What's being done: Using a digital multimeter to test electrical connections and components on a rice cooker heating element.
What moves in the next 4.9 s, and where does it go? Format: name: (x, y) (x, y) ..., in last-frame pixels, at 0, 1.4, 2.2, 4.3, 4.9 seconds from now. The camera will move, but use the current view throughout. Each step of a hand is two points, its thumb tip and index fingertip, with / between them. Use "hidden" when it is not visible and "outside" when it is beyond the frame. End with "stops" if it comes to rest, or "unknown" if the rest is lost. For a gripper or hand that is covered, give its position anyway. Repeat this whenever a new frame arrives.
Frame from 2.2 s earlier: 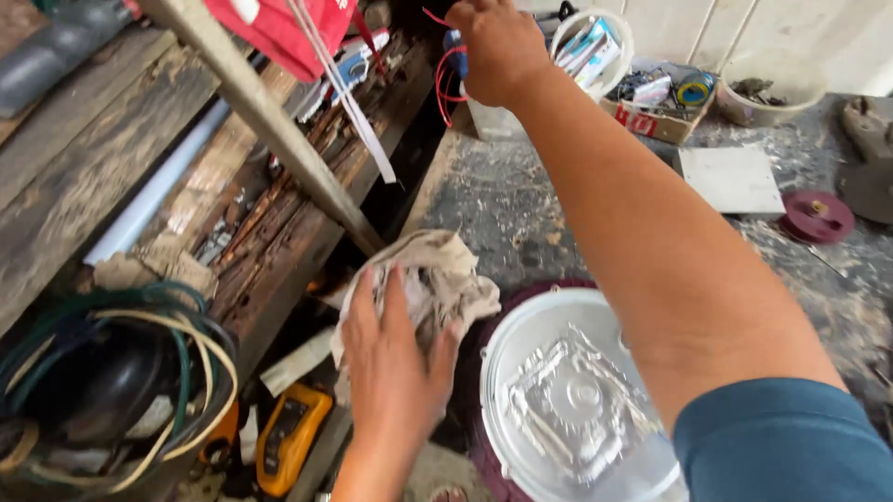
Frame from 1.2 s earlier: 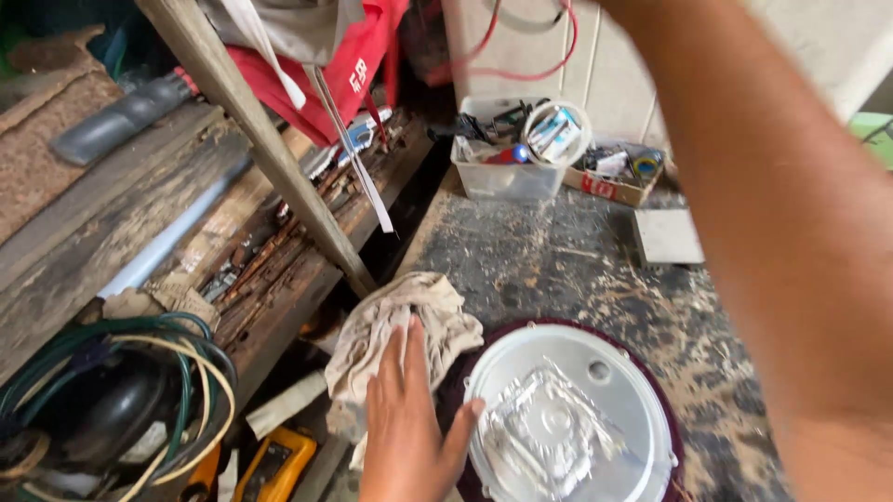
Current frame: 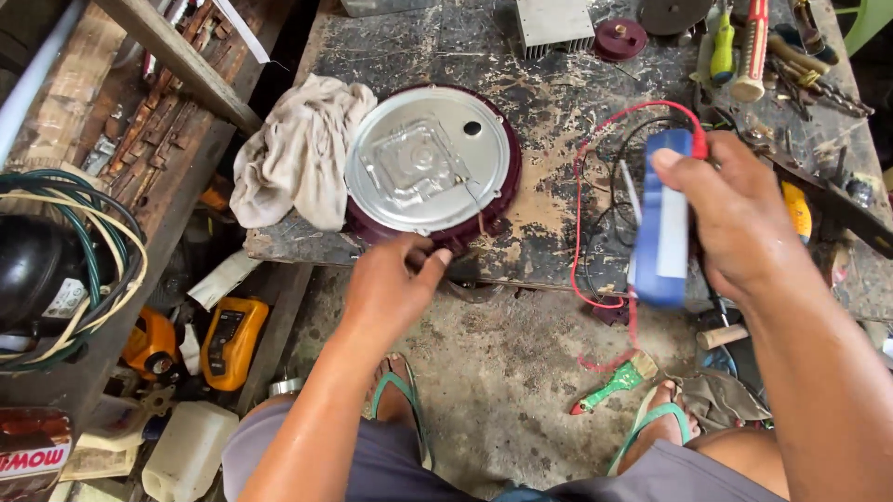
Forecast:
blue and white digital multimeter: (664, 219) (613, 222) (591, 199) stops
red test probe with lead: hidden (497, 361) (551, 360) (610, 393) hidden
black test probe with lead: hidden (522, 387) (564, 360) hidden hidden
left hand: (447, 257)/(433, 246) (520, 382)/(536, 364) (547, 374)/(556, 355) (587, 408)/(615, 362) (519, 379)/(558, 336)
right hand: (660, 162)/(671, 160) (630, 265)/(561, 216) (648, 236)/(600, 202) (506, 497)/(517, 500) (594, 214)/(597, 195)

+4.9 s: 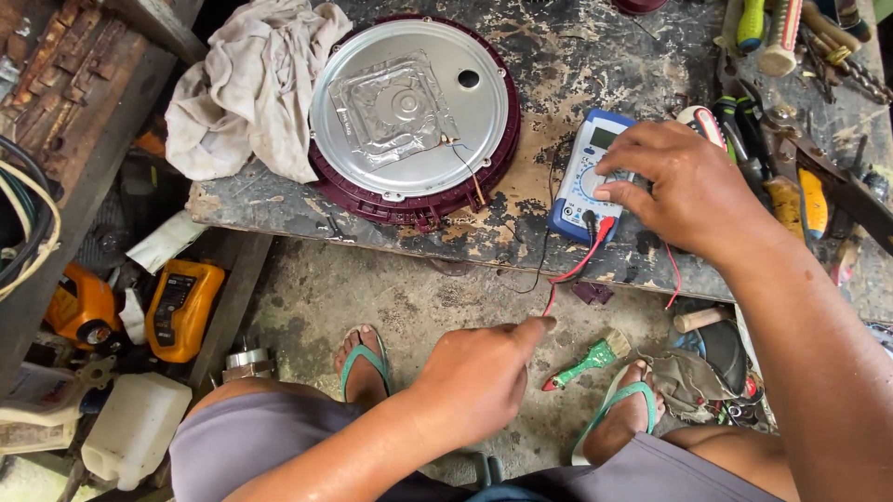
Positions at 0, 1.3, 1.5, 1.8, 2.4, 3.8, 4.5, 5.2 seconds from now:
red test probe with lead: hidden (525, 271) (537, 208) (511, 238) (537, 221) hidden (534, 325) (536, 330)
black test probe with lead: hidden (510, 267) (536, 271) (552, 278) (454, 274) (496, 335) (479, 309) (469, 295)
left hand: (503, 372)/(546, 326) (494, 299)/(498, 240) (518, 313)/(517, 289) (508, 287)/(494, 270) (485, 264)/(507, 249) (508, 338)/(522, 328) (525, 306)/(527, 303) (515, 283)/(505, 303)
right hand: (596, 194)/(600, 172) (577, 223)/(579, 310) (526, 272)/(511, 285) (513, 286)/(515, 309) (524, 284)/(515, 276) (536, 392)/(526, 348) (519, 339)/(525, 328) (555, 276)/(552, 257)

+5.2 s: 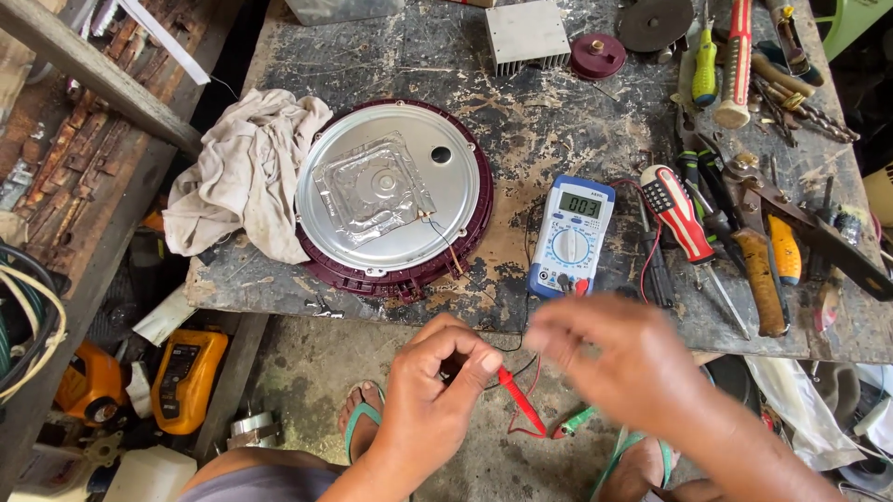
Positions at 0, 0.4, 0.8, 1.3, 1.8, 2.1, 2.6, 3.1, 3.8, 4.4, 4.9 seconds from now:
blue and white digital multimeter: (571, 238) (576, 239) (592, 237) (630, 232) (612, 271) (621, 277) (625, 269) (632, 271) (615, 244) (602, 224) (604, 233)
red test probe with lead: (520, 399) (556, 394) (550, 395) (575, 421) (597, 432) (612, 424) (610, 415) (600, 407) (593, 366) (539, 314) (527, 363)
black test probe with lead: (453, 367) (512, 345) (502, 348) (538, 384) (563, 393) hidden hidden hidden hidden hidden (482, 329)
left hand: (497, 352)/(489, 372) (553, 343)/(547, 353) (546, 344)/(540, 356) (574, 384)/(575, 396) (597, 392)/(603, 406) (614, 382)/(610, 390) (610, 381)/(598, 397) (606, 371)/(609, 378) (573, 313)/(573, 323) (528, 267)/(526, 284) (520, 318)/(520, 336)
right hand: (534, 343)/(533, 320) (546, 269)/(601, 195) (576, 279)/(619, 211) (683, 271)/(660, 189) (652, 297)/(644, 204) (672, 293)/(639, 211) (675, 282)/(648, 209) (686, 281)/(652, 208) (614, 288)/(668, 201) (553, 282)/(652, 190) (559, 330)/(563, 307)

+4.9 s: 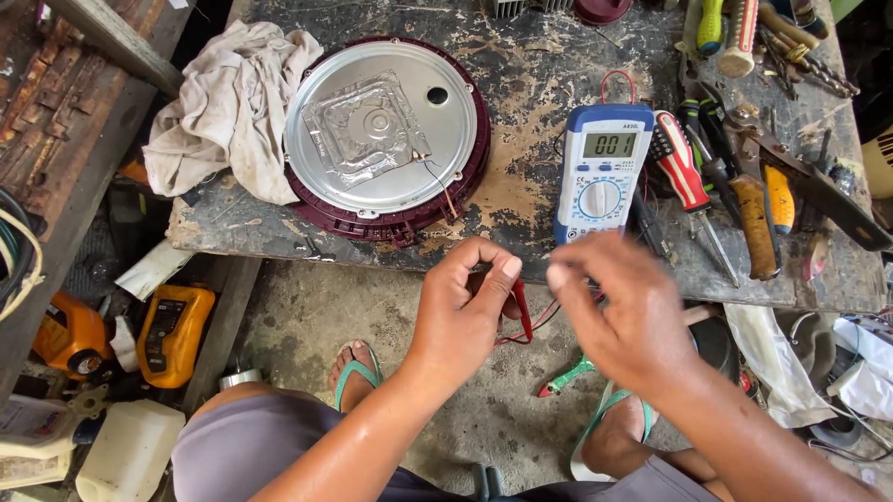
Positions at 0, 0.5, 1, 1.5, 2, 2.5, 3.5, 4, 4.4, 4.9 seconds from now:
blue and white digital multimeter: (603, 176) (603, 176) (603, 176) (610, 169) (637, 163) (638, 189) (614, 210) (618, 218) (615, 218) (624, 219)
red test probe with lead: (522, 307) (513, 312) (531, 346) (551, 323) (599, 270) (538, 295) (508, 341) hidden hidden hidden
black test probe with lead: (477, 273) (470, 297) (475, 309) (500, 276) hidden hidden (501, 275) hidden hidden hidden
left hand: (516, 263)/(515, 280) (511, 287)/(512, 291) (517, 301)/(506, 320) (544, 273)/(540, 283) (597, 215)/(587, 222) (561, 228)/(549, 235) (536, 290)/(524, 297) (550, 316)/(551, 325) (570, 332)/(564, 340) (563, 333)/(552, 337)
right hand: (555, 274)/(559, 254) (516, 340)/(516, 302) (594, 252)/(578, 247) (581, 176)/(618, 86) (620, 159)/(635, 85) (620, 182)/(628, 101) (640, 196)/(662, 135) (624, 241)/(607, 233) (621, 232)/(621, 229) (621, 259)/(635, 248)

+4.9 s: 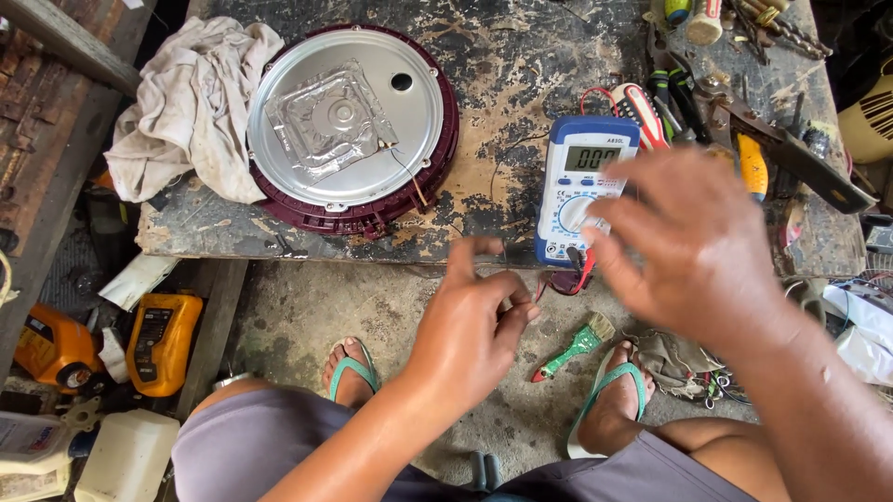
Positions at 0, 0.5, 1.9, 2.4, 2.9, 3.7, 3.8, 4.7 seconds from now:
red test probe with lead: hidden (494, 335) (485, 326) (483, 330) (505, 287) (494, 247) (503, 246) (528, 239)
black test probe with lead: hidden (442, 319) hidden hidden (393, 303) (391, 244) (397, 239) hidden
left hand: (534, 313)/(524, 318) (488, 308)/(483, 318) (475, 316)/(470, 320) (472, 318)/(467, 327) (434, 281)/(433, 292) (416, 233)/(421, 213) (424, 232)/(424, 200) (429, 240)/(444, 226)
right hand: (583, 233)/(596, 221) (493, 356)/(516, 346) (490, 342)/(509, 335) (489, 346)/(509, 341) (508, 300)/(502, 301) (468, 244)/(458, 241) (472, 241)/(465, 237) (484, 239)/(476, 229)

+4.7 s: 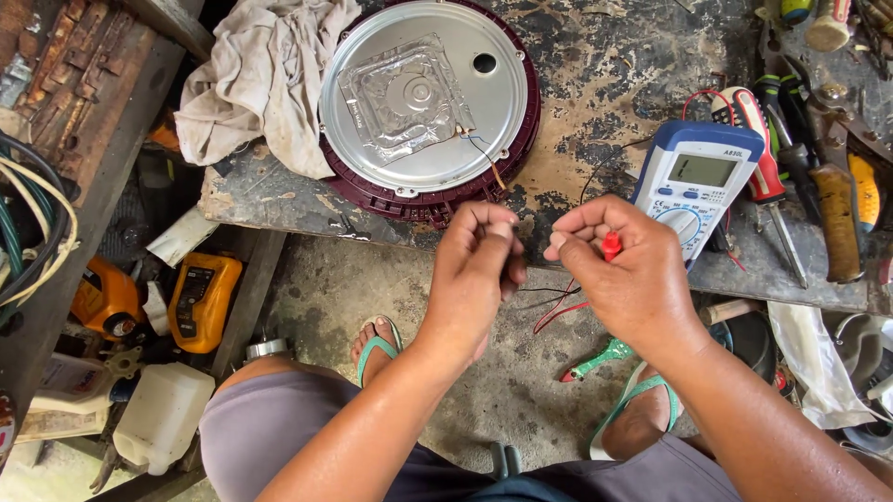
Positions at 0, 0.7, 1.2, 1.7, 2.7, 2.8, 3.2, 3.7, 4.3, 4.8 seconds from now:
red test probe with lead: (611, 245) (576, 241) (501, 165) (500, 153) hidden hidden hidden hidden (544, 198) (586, 210)
black test probe with lead: hidden (472, 247) (487, 256) (488, 262) (485, 261) (485, 260) (484, 260) (484, 260) (475, 260) (419, 221)
left hand: (504, 236)/(521, 222) (506, 240)/(509, 238) (509, 254)/(515, 256) (501, 263)/(514, 266) (504, 258)/(514, 266) (505, 256)/(514, 265) (504, 256)/(512, 264) (505, 257)/(513, 267) (500, 257)/(508, 260) (453, 214)/(447, 212)
right hand: (561, 240)/(555, 229) (542, 243)/(538, 220) (501, 172)/(498, 137) (497, 160)/(492, 131) (516, 148)/(491, 118) (514, 146)/(489, 116) (515, 145)/(491, 114) (519, 148)/(496, 111) (537, 193)/(532, 170) (550, 211)/(547, 188)

